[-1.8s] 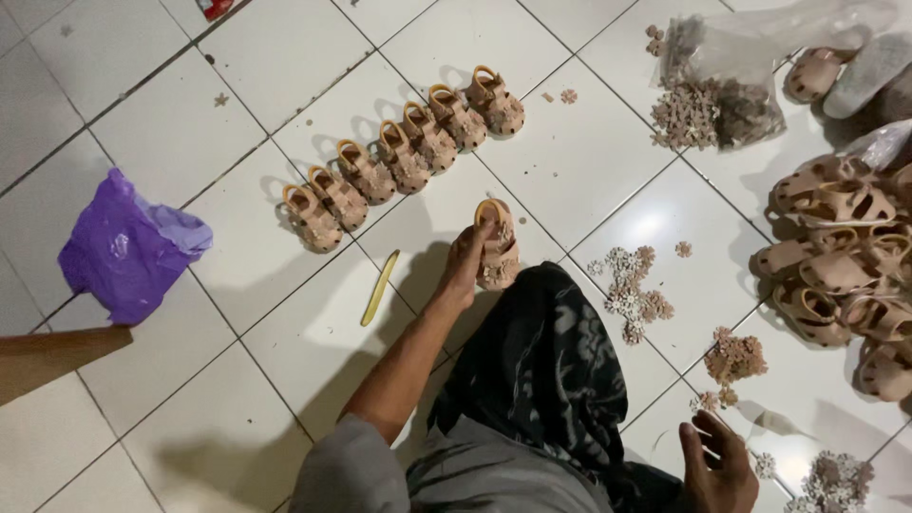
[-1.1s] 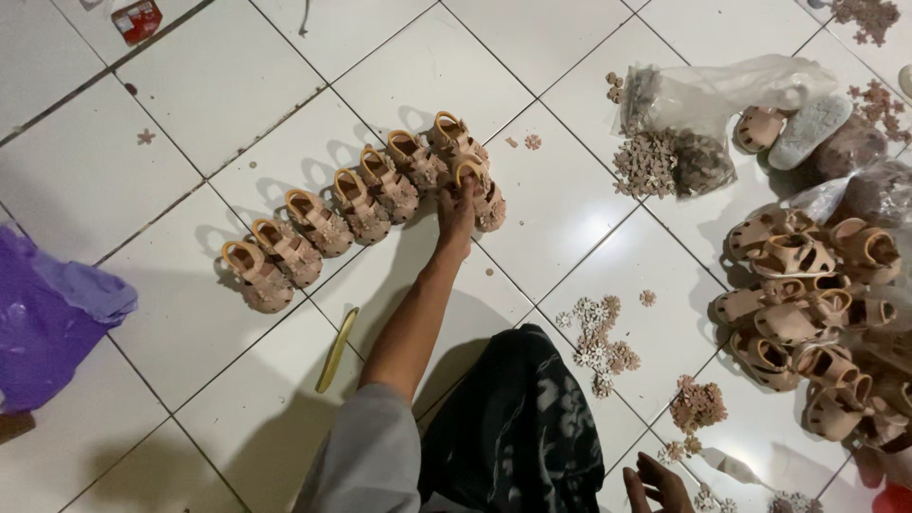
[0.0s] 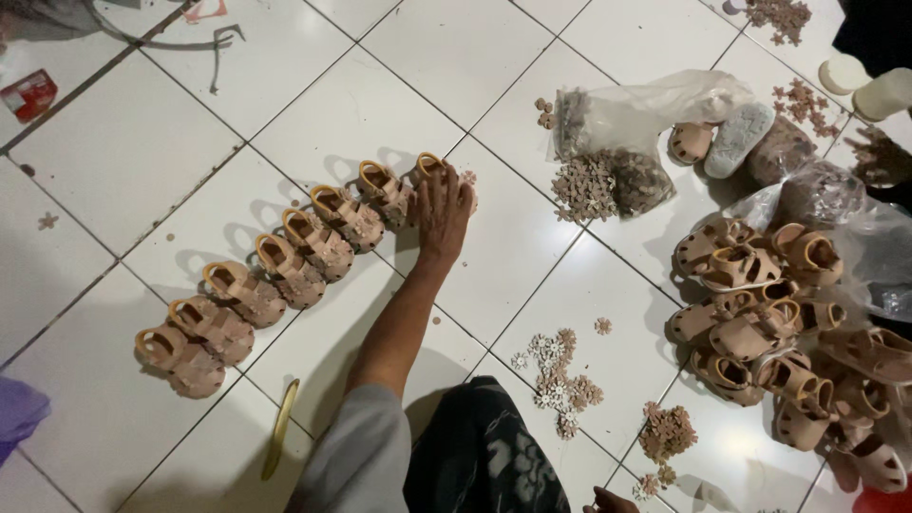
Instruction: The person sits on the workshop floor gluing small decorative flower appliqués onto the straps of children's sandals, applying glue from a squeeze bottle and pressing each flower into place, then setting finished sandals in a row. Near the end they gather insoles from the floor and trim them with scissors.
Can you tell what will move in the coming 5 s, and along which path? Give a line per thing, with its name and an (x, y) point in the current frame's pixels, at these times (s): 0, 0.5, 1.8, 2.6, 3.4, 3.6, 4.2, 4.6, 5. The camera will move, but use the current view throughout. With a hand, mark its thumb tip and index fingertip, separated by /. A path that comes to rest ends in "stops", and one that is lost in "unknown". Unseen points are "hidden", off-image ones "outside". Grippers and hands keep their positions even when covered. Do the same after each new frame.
tan child's sandal with yellow trim: (752, 332) (752, 332) (729, 313) outside outside outside outside outside outside
left hand: (459, 207)/(467, 174) (486, 240)/(475, 195) (756, 325)/(762, 301) outside outside outside outside outside outside
right hand: (561, 486)/(583, 462) (577, 507)/(586, 491) outside outside outside outside outside outside outside

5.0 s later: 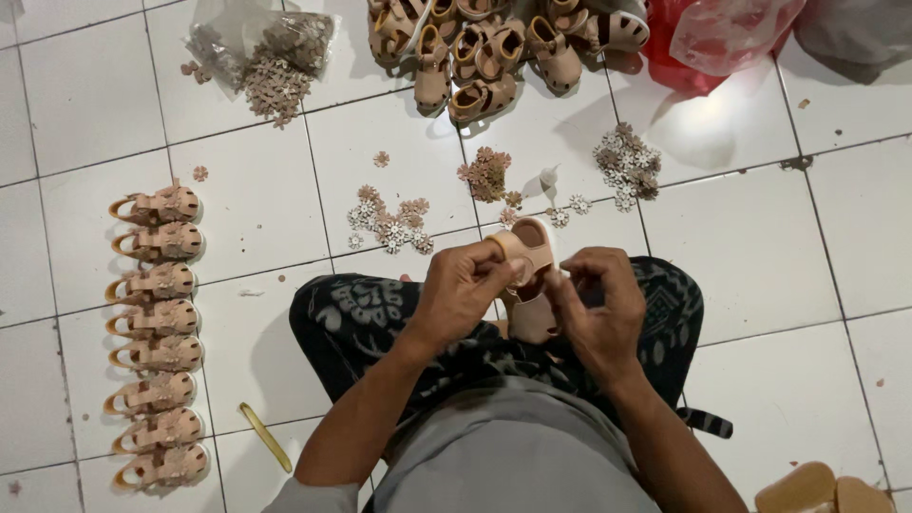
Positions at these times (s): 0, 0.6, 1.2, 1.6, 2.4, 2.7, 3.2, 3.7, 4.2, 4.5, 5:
tan child's sandal with yellow trim: (529, 276) (521, 293) (510, 283) (501, 257) (469, 254) (466, 235) (470, 216) (482, 228) (486, 228) stops
small white glue squeeze bottle: (549, 180) (549, 180) (549, 180) (549, 180) (549, 180) (554, 183) (582, 243) (587, 297) (575, 300) stops
left hand: (525, 259)/(528, 266) (504, 288)/(514, 260) (511, 276)/(511, 254) (460, 242)/(471, 219) (426, 222)/(487, 230) (429, 209)/(487, 216) (431, 196)/(484, 193) (438, 210)/(486, 200) (441, 212)/(489, 198) stops
right hand: (543, 277)/(565, 258) (523, 297)/(532, 253) (511, 290)/(523, 273) (505, 279)/(521, 252) (547, 211)/(575, 192) (538, 181)/(558, 162) (582, 246)/(579, 233) (588, 302)/(597, 281) (574, 307)/(584, 286) stops

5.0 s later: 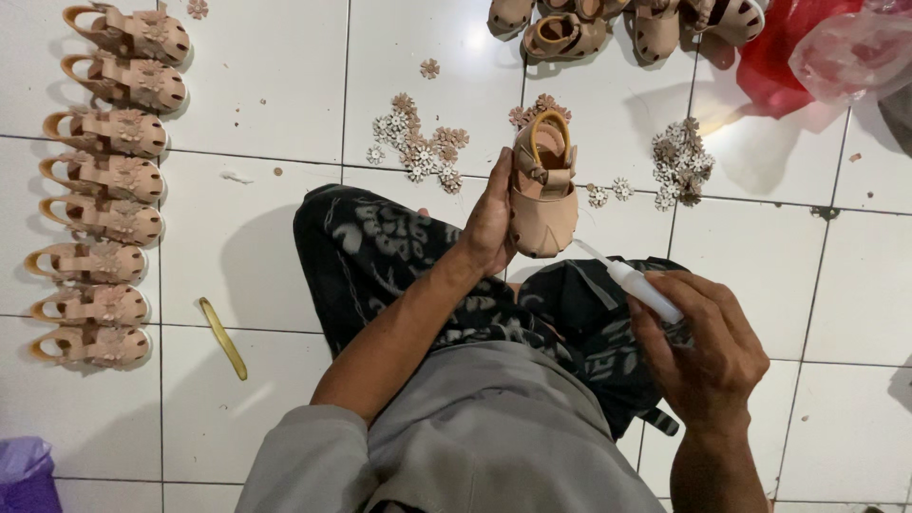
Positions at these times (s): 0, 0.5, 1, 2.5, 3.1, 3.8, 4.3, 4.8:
tan child's sandal with yellow trim: (543, 187) (544, 188) (544, 189) (545, 189) (545, 190) (544, 193) (527, 189) (496, 180)
small white glue squeeze bottle: (644, 289) (646, 292) (647, 293) (649, 284) (644, 286) (644, 287) (675, 258) (627, 186)
left hand: (505, 152)/(556, 154) (504, 155)/(556, 156) (504, 156)/(554, 158) (505, 156)/(556, 157) (506, 155)/(560, 161) (506, 156)/(559, 165) (492, 152)/(544, 163) (462, 145)/(516, 155)
right hand: (632, 297)/(655, 280) (634, 297)/(656, 279) (640, 297)/(662, 279) (643, 289)/(659, 274) (639, 292)/(656, 275) (634, 291)/(653, 277) (670, 270)/(683, 249) (623, 189)/(627, 175)

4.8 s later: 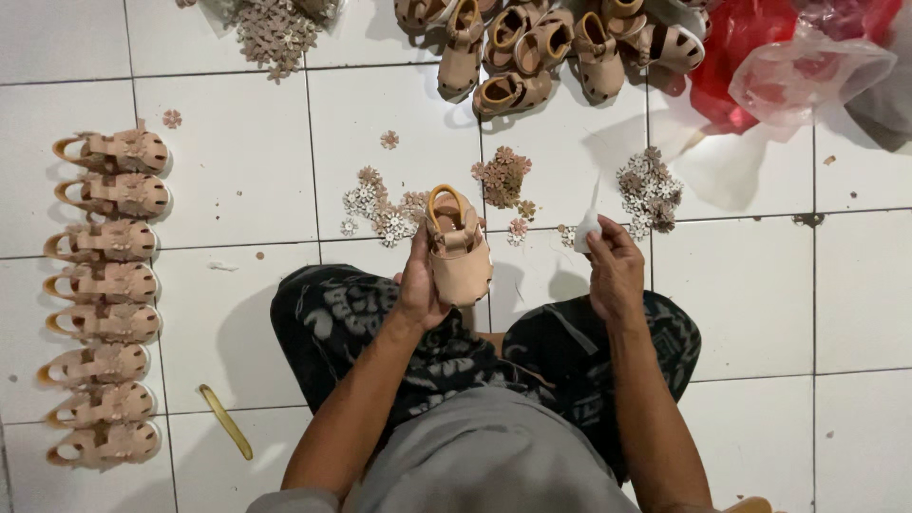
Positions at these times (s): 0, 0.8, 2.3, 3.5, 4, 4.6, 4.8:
tan child's sandal with yellow trim: (457, 248) (453, 247) (486, 249) (498, 255) (494, 259) (509, 280) (518, 287)
small white glue squeeze bottle: (589, 232) (557, 190) stops
small tan flower appliqué: (517, 229) (517, 229) (540, 296) (507, 298) (506, 301) (510, 317) (515, 325)
left hand: (419, 221)/(474, 220) (416, 221)/(473, 225) (444, 226)/(493, 225) (449, 235)/(496, 225) (446, 238)/(496, 232) (475, 243)/(524, 246) (489, 243)/(533, 249)
right hand: (589, 232)/(593, 216) (545, 207)/(557, 200) (550, 301)/(540, 298) (518, 304)/(522, 307) (516, 303)/(519, 307) (542, 311)/(543, 285) (534, 326)/(531, 294)

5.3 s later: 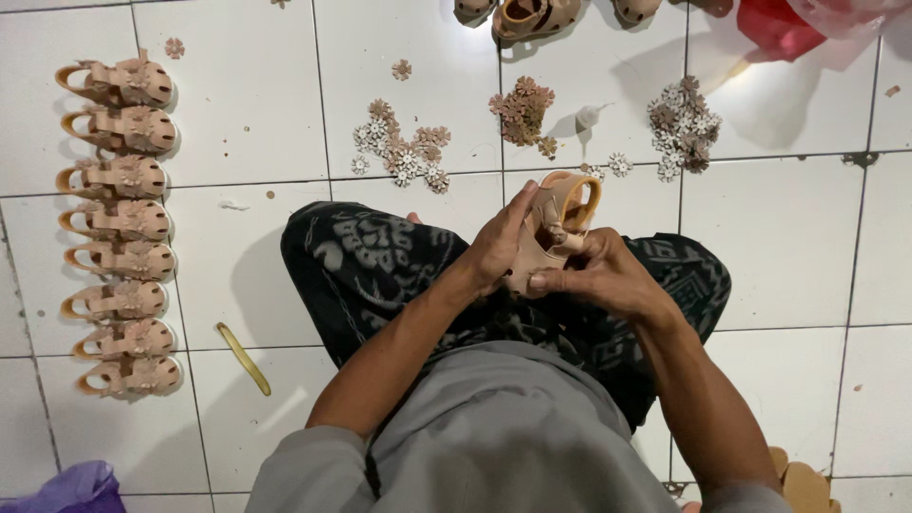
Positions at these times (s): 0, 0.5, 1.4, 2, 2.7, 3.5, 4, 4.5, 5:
tan child's sandal with yellow trim: (550, 234) (554, 229) (549, 230) (519, 188) (523, 204) (515, 224) (505, 231) (485, 221) (494, 217)
small white glue squeeze bottle: (586, 120) (586, 120) (586, 120) (586, 120) (586, 120) (586, 120) (586, 120) (586, 132) (621, 212)
small tan flower appliqué: (532, 281) (534, 274) (533, 268) (525, 222) (532, 238) (500, 249) (491, 259) (476, 252) (471, 248)
left hand: (528, 188)/(563, 195) (532, 180)/(573, 198) (526, 183)/(565, 197) (478, 161)/(536, 167) (486, 175)/(531, 170) (497, 186)/(543, 204) (488, 190)/(537, 209) (459, 187)/(504, 203) (477, 194)/(517, 201)
right hand: (537, 283)/(531, 266) (543, 278)/(542, 264) (536, 269)/(532, 257) (542, 263)/(564, 209) (549, 213)/(577, 173) (558, 219)/(557, 178) (574, 188)/(583, 169) (575, 128)/(593, 124) (628, 219)/(624, 204)

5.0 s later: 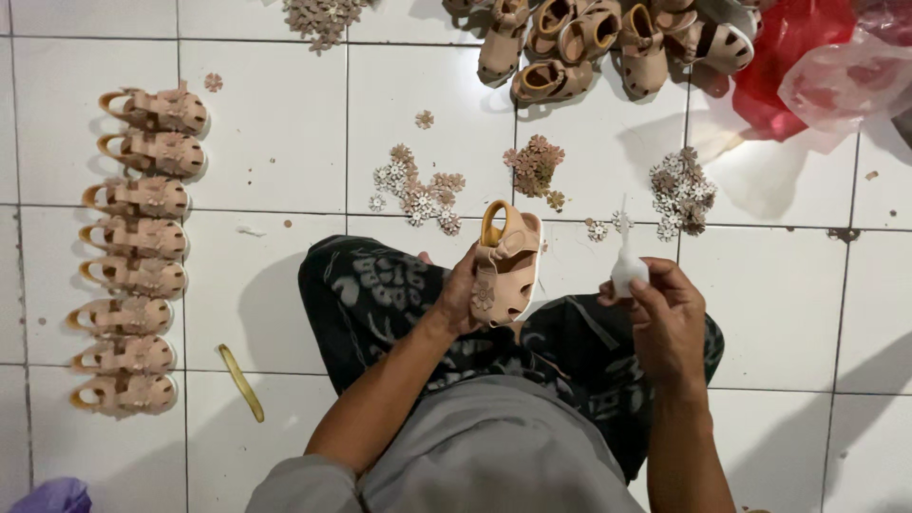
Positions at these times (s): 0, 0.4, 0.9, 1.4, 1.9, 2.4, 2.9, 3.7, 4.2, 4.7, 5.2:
tan child's sandal with yellow trim: (506, 265) (507, 268) (515, 268) (524, 269) (527, 269) (527, 270) (526, 271) (524, 275) (521, 276) (494, 280) (499, 270)
small white glue squeeze bottle: (628, 274) (642, 314) (614, 316) (611, 316) (617, 317) (619, 316) (619, 315) (607, 309) (607, 316) (652, 274) (601, 196)
small tan flower appliqué: (482, 294) (483, 300) (490, 302) (496, 304) (497, 304) (497, 305) (497, 306) (493, 310) (491, 309) (464, 313) (471, 301)
left hand: (491, 243)/(528, 252) (484, 245)/(521, 246) (492, 248)/(527, 250) (495, 247)/(532, 251) (497, 249)/(530, 249) (499, 252)/(532, 250) (501, 253)/(534, 254) (505, 261)/(532, 258) (504, 263)/(529, 261) (490, 265)/(515, 266) (490, 253)/(513, 254)
right hand: (634, 280)/(630, 265) (639, 314)/(648, 296) (610, 313)/(626, 299) (610, 316)/(625, 300) (613, 316)/(628, 301) (616, 312)/(634, 302) (618, 314)/(633, 298) (608, 313)/(622, 296) (607, 313)/(620, 296) (656, 281)/(659, 258) (595, 194)/(611, 189)

